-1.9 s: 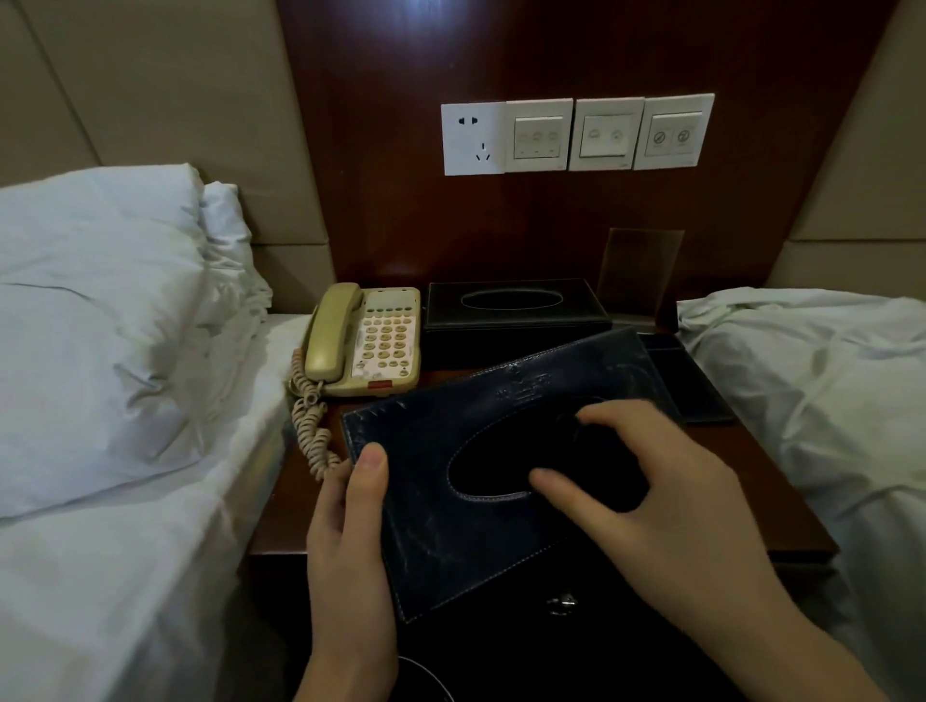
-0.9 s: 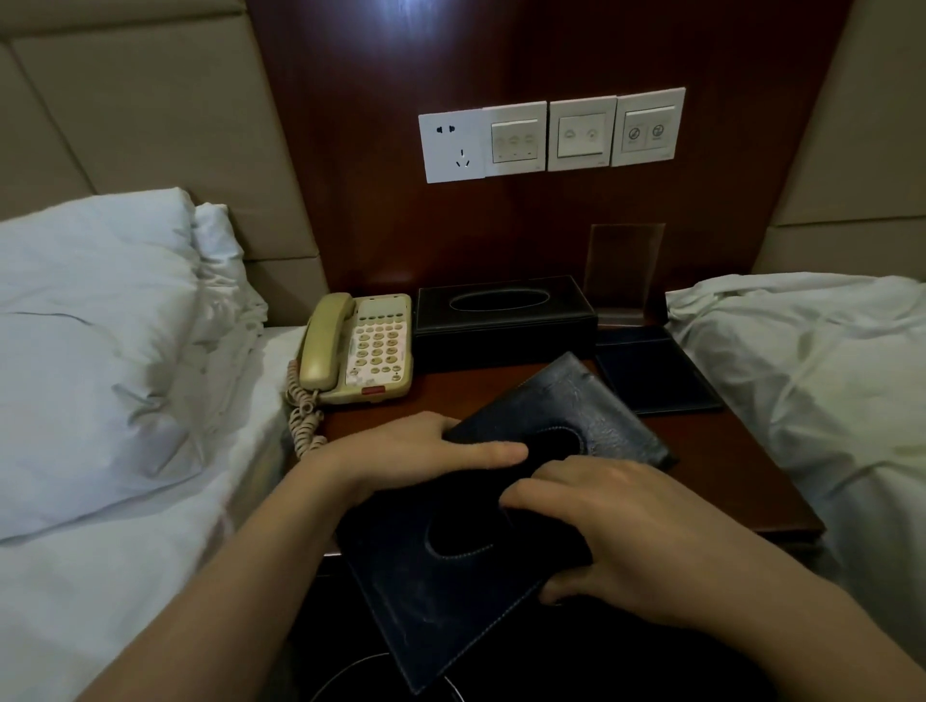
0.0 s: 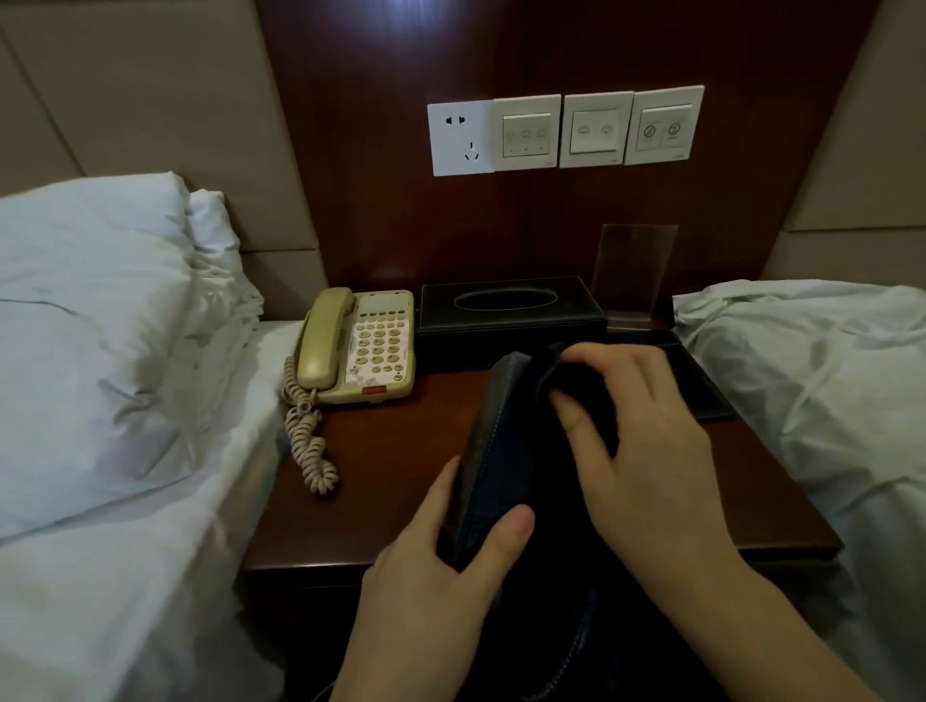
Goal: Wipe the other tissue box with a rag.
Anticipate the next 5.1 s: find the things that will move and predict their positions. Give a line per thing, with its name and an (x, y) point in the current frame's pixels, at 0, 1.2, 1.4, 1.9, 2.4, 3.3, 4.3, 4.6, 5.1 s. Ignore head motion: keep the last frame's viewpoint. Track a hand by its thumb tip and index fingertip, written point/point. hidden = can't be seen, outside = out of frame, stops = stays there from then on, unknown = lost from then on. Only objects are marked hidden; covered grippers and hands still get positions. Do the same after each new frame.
dark blue leather tissue box: (528, 536) (532, 536) (530, 534) (480, 512) (483, 521) (428, 476) (403, 426) (420, 419) (401, 421)
black rag: (582, 398) (587, 397) (591, 404) (535, 451) (552, 462) (506, 541) (559, 479) (469, 591) (503, 549)
left hand: (538, 501)/(471, 424) (503, 489)/(463, 441) (495, 481)/(464, 454) (441, 466)/(437, 446) (449, 467)/(441, 455) (394, 430)/(397, 453) (391, 413)/(379, 407) (401, 411)/(390, 415) (396, 411)/(372, 420)
right hand: (559, 398)/(561, 357) (551, 386)/(560, 359) (557, 402)/(569, 375) (501, 458)/(510, 421) (514, 463)/(523, 428) (464, 561)/(464, 508) (528, 483)/(531, 443) (440, 615)/(436, 545) (468, 566)/(469, 514)

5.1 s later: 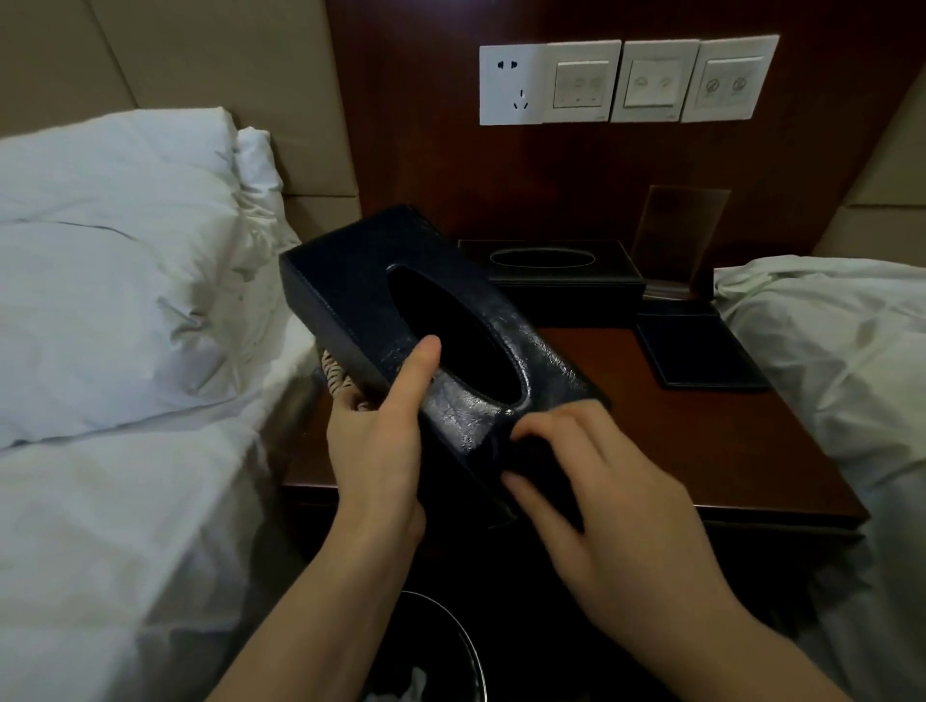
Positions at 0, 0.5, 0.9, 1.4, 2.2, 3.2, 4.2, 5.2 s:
dark blue leather tissue box: (441, 355) (451, 368) (443, 364) (456, 370) (496, 403) (523, 421) (540, 424) (517, 444)
black rag: (538, 470) (532, 513) (529, 517) (531, 508) (623, 413) (631, 438) (678, 336) (627, 334)
left hand: (439, 341)/(411, 355) (454, 353)/(408, 363) (446, 360)/(408, 366) (450, 368)/(420, 368) (474, 372)/(455, 368) (520, 382)/(447, 363) (494, 326)/(536, 349) (509, 362)/(555, 367)
right hand: (504, 482)/(507, 437) (484, 524)/(485, 477) (480, 547)/(484, 495) (478, 539)/(477, 488) (564, 416)/(588, 397) (580, 428)/(606, 418) (650, 312)/(699, 258) (593, 325)/(591, 283)

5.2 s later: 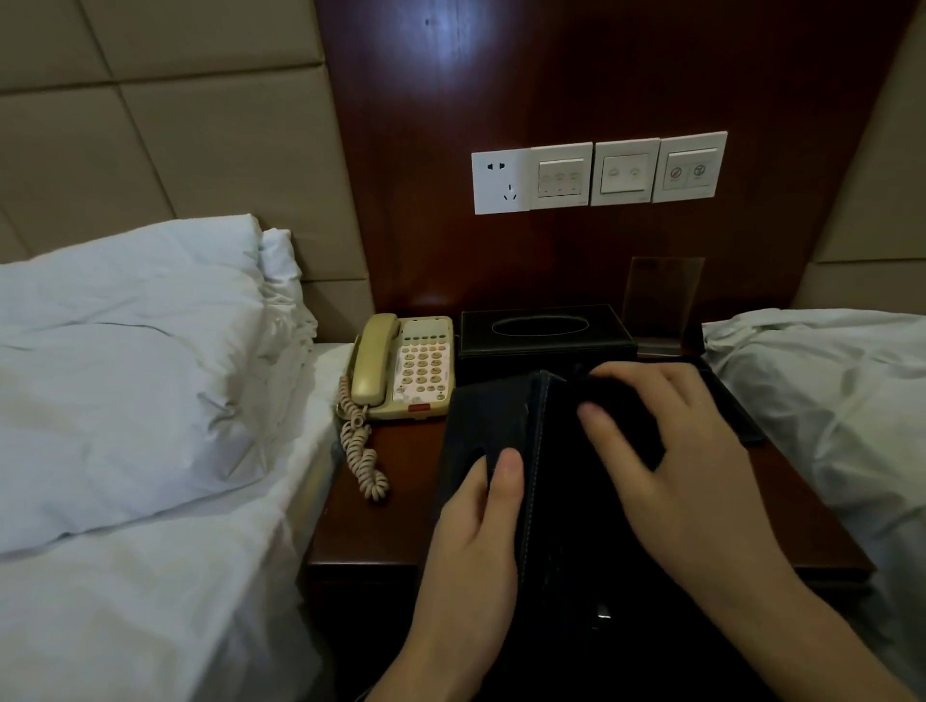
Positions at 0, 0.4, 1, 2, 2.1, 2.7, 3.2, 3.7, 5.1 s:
dark blue leather tissue box: (528, 521) (548, 535) (544, 534) (536, 522) (527, 520) (551, 534) (536, 510) (490, 471) (468, 447)
black rag: (615, 420) (611, 404) (603, 415) (576, 502) (566, 513) (584, 504) (581, 487) (538, 534) (561, 540)
left hand: (515, 446)/(556, 447) (524, 452)/(571, 465) (517, 441)/(535, 435) (524, 433)/(552, 445) (511, 423)/(540, 438) (529, 439)/(563, 457) (505, 466)/(503, 414) (470, 447)/(463, 388) (459, 411)/(431, 356)
right hand: (584, 414)/(580, 375) (566, 391)/(565, 361) (556, 408)/(559, 380) (531, 505)/(531, 468) (518, 522)/(514, 475) (544, 500)/(539, 463) (537, 485)/(533, 449) (481, 526)/(478, 489) (510, 543)/(502, 505)

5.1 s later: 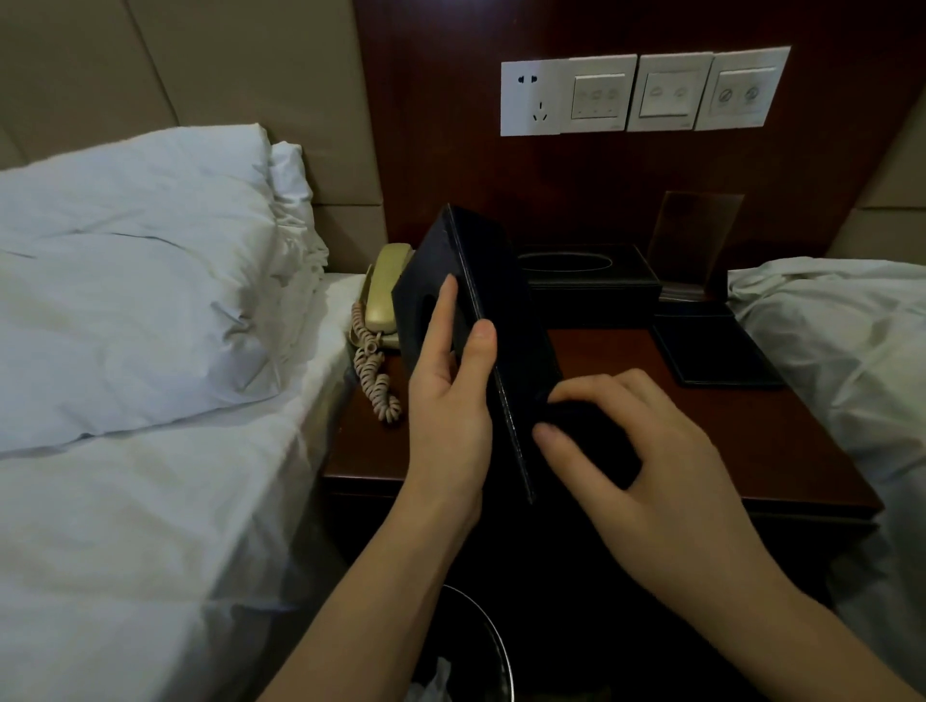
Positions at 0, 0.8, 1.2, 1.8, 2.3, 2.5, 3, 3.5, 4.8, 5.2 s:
dark blue leather tissue box: (492, 362) (484, 388) (537, 395) (585, 367) (607, 376) (587, 363) (536, 330) (537, 322) hidden hidden
black rag: (593, 441) (632, 412) (698, 335) (694, 341) (735, 318) (710, 391) (692, 413) (717, 397) (667, 386) (639, 402)
left hand: (486, 323)/(458, 267) (452, 317)/(416, 296) (562, 319)/(508, 262) (595, 315)/(563, 236) (620, 364)/(592, 263) (605, 356)/(568, 251) (569, 357)/(497, 226) (588, 344)/(492, 218) unknown
right hand: (541, 443)/(532, 409) (586, 398)/(611, 365) (675, 299)/(693, 275) (639, 326)/(643, 276) (676, 289)/(687, 262) (636, 378)/(642, 335) (621, 397)/(618, 351) (672, 345)/(680, 320) (626, 374)/(622, 333) (601, 390)/(599, 354)

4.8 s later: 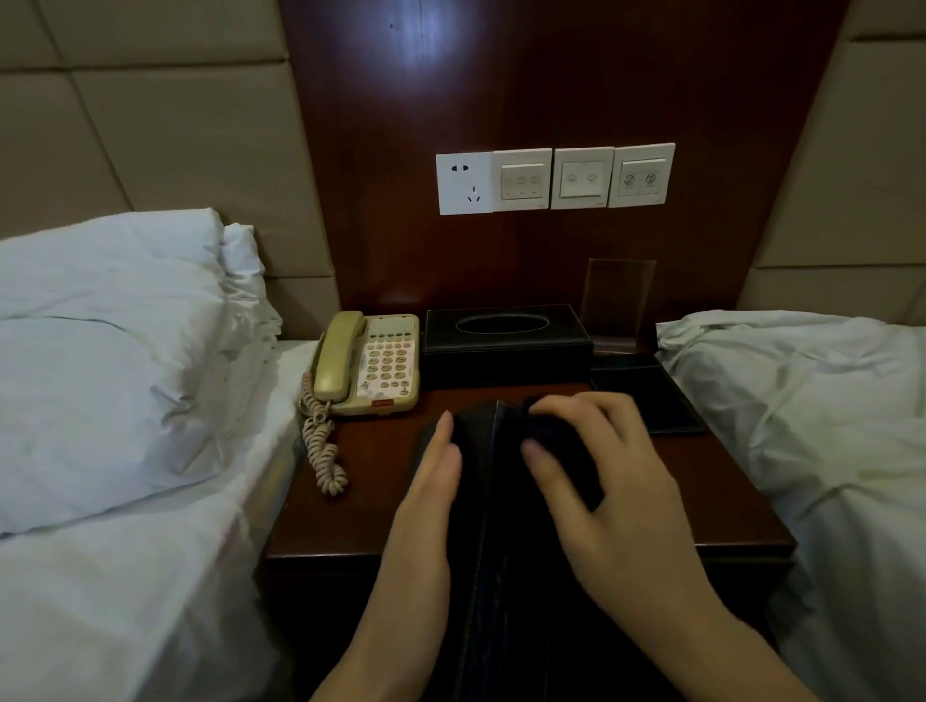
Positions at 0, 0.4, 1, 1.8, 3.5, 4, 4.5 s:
dark blue leather tissue box: hidden hidden (447, 519) (437, 511) (434, 504) (426, 489) (419, 476)
black rag: (564, 456) (540, 473) (490, 509) (471, 528) (485, 544) (504, 503) (490, 514)
right hand: (528, 447)/(525, 409) (506, 464)/(506, 429) (449, 520)/(448, 464) (425, 541)/(426, 487) (445, 558)/(426, 506) (458, 502)/(452, 461) (445, 515)/(438, 476)

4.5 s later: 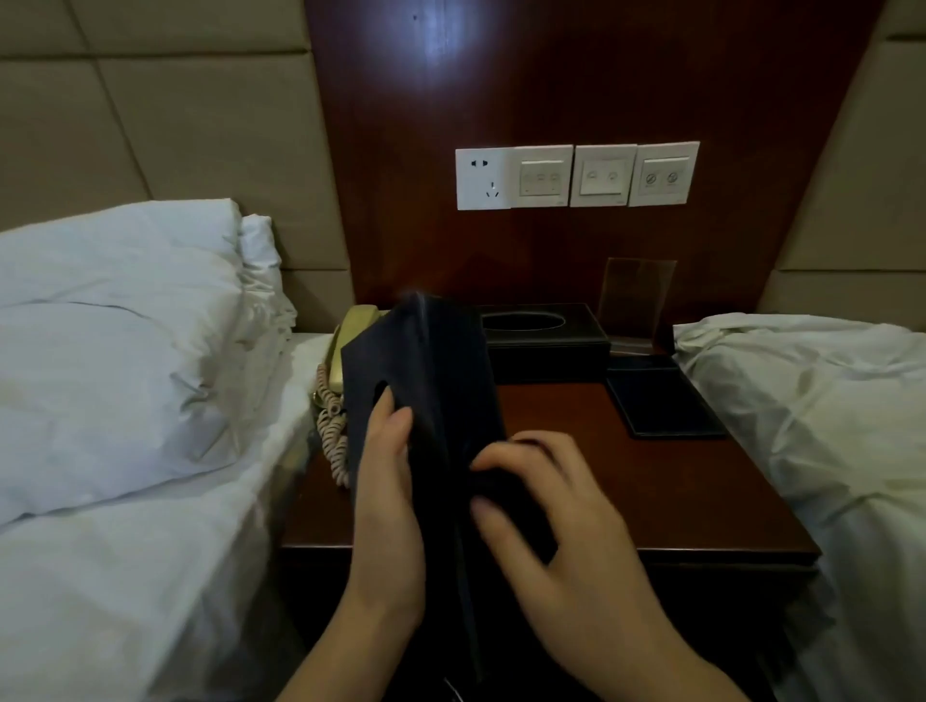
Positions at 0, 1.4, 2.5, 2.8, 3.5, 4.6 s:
dark blue leather tissue box: (438, 470) (448, 448) (412, 452) (436, 447) (483, 486) (445, 452)
black rag: (514, 510) (553, 513) (560, 506) (591, 469) (621, 421) (543, 473)
left hand: (404, 403)/(406, 371) (461, 431)/(402, 357) (394, 381)/(351, 377) (397, 367)/(374, 336) (520, 466)/(473, 343) (409, 395)/(426, 332)
right hand: (468, 509)/(462, 469) (504, 519)/(492, 474) (553, 473)/(531, 440) (574, 458)/(582, 412) (567, 416)/(567, 352) (473, 487)/(460, 445)

